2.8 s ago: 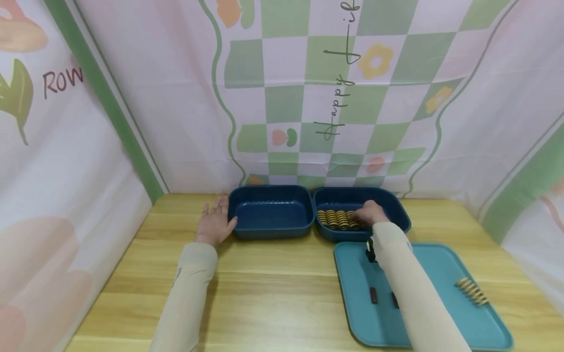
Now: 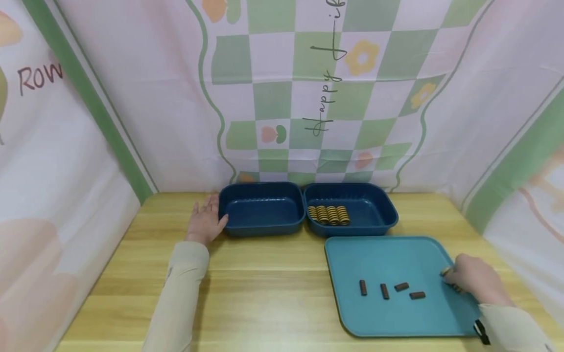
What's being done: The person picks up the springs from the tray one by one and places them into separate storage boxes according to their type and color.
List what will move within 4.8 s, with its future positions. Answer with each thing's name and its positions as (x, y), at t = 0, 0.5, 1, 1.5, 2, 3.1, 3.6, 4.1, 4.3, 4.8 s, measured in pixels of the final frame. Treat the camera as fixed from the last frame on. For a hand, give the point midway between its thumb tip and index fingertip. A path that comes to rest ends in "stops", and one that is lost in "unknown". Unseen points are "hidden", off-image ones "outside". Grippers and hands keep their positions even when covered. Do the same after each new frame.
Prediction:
yellow coil spring: (453, 280) (451, 278) (407, 248) (360, 248) (347, 234) (352, 201) (357, 206) (358, 215) (356, 216) (352, 216)
right hand: (464, 279) (462, 277) (417, 255) (365, 248) (358, 231) (361, 197) (365, 203) (369, 210) (366, 211) (365, 208)

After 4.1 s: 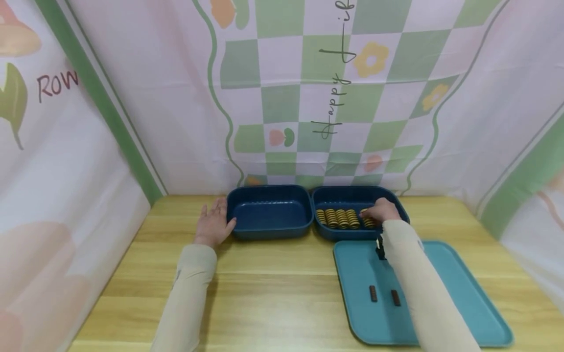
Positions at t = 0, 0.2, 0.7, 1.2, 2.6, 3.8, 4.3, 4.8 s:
small brown spring: (373, 293) (373, 293) (373, 293) (373, 293) (373, 293) (371, 293) (369, 289) (366, 262)
right hand: (379, 213) (376, 215) (374, 212) (399, 202) unknown

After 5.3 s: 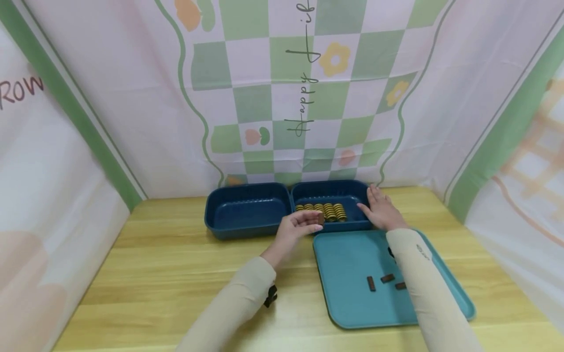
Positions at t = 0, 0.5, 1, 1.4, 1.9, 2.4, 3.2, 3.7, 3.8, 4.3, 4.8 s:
small brown spring: (321, 220) (274, 201) (239, 207) (236, 210) (240, 214) (241, 216) (246, 217) stops
left hand: (332, 220) (287, 201) (255, 211) (250, 217) (252, 221) (254, 214) (376, 272) (382, 289) (380, 288) (376, 285) (370, 285)

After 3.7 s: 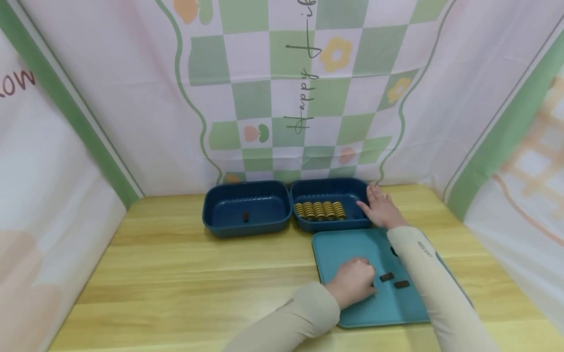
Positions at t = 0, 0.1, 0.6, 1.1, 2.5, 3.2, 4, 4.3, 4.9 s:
small brown spring: (372, 283) (372, 282) (369, 282) (361, 280) (327, 213) (282, 198) (244, 207) stops
left hand: (382, 288) (381, 287) (376, 284) (370, 284) (340, 215) (296, 200) (260, 217) (261, 219) (259, 214)

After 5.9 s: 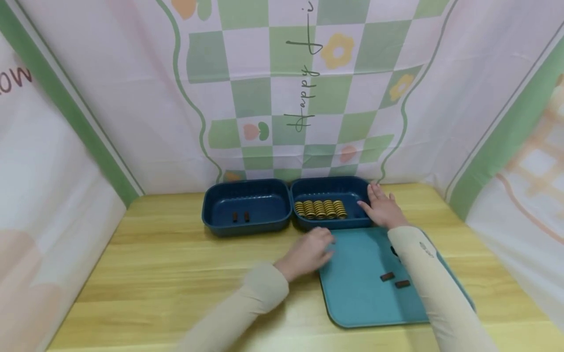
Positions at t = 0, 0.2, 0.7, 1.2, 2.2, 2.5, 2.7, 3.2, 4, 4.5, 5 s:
small brown spring: (387, 277) (387, 277) (387, 277) (389, 274) (388, 275) (387, 275) (388, 275) (387, 277) (358, 267) (310, 221) (261, 190)
left hand: (347, 246) (373, 268) (401, 280) (401, 280) (399, 281) (399, 281) (400, 285) (402, 288) (377, 275) (334, 225) (283, 191)

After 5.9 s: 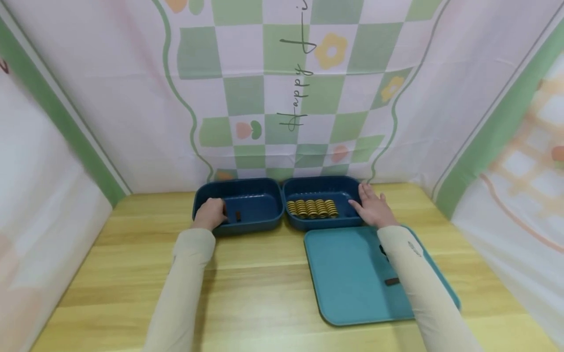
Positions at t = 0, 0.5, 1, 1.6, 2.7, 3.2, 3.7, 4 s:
teal plastic tray: (377, 274) (377, 274) (377, 274) (377, 274) (378, 276) (375, 276) (359, 279) (353, 278)
left hand: (239, 218) (238, 219) (239, 215) (293, 204) (363, 282) (340, 288) (323, 292) (325, 294)

